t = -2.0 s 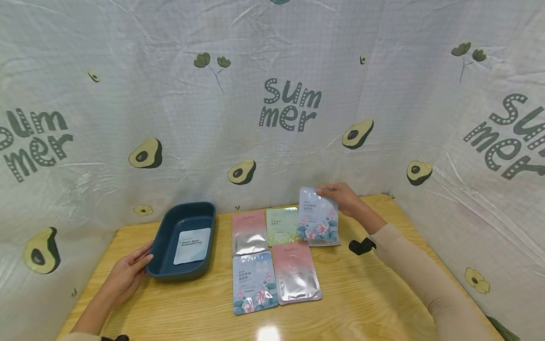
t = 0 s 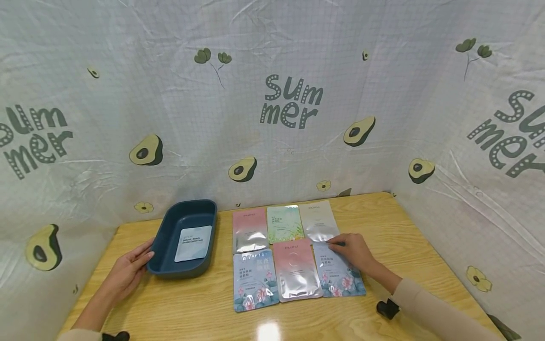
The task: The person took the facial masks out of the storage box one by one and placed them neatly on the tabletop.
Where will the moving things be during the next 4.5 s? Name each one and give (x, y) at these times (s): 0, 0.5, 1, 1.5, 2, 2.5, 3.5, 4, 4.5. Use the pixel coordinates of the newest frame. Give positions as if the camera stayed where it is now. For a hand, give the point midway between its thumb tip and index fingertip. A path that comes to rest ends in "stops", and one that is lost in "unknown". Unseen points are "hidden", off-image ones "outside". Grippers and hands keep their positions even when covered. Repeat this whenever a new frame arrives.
small pale blue sachet with black text: (193, 243) (193, 243) (193, 243) (193, 243) (193, 243) (193, 243) (193, 243) (189, 244) (181, 254)
right hand: (325, 245) (322, 243) (307, 228) (267, 227) (236, 227) (216, 225) (182, 220) (184, 231) (181, 237)

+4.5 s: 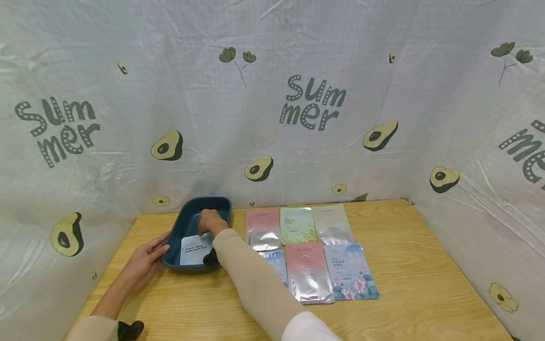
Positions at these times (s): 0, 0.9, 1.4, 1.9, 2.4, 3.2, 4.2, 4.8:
small pale blue sachet with black text: (196, 249) (194, 247) (193, 246) (194, 237) (200, 228) (221, 214) (264, 228) (288, 284)

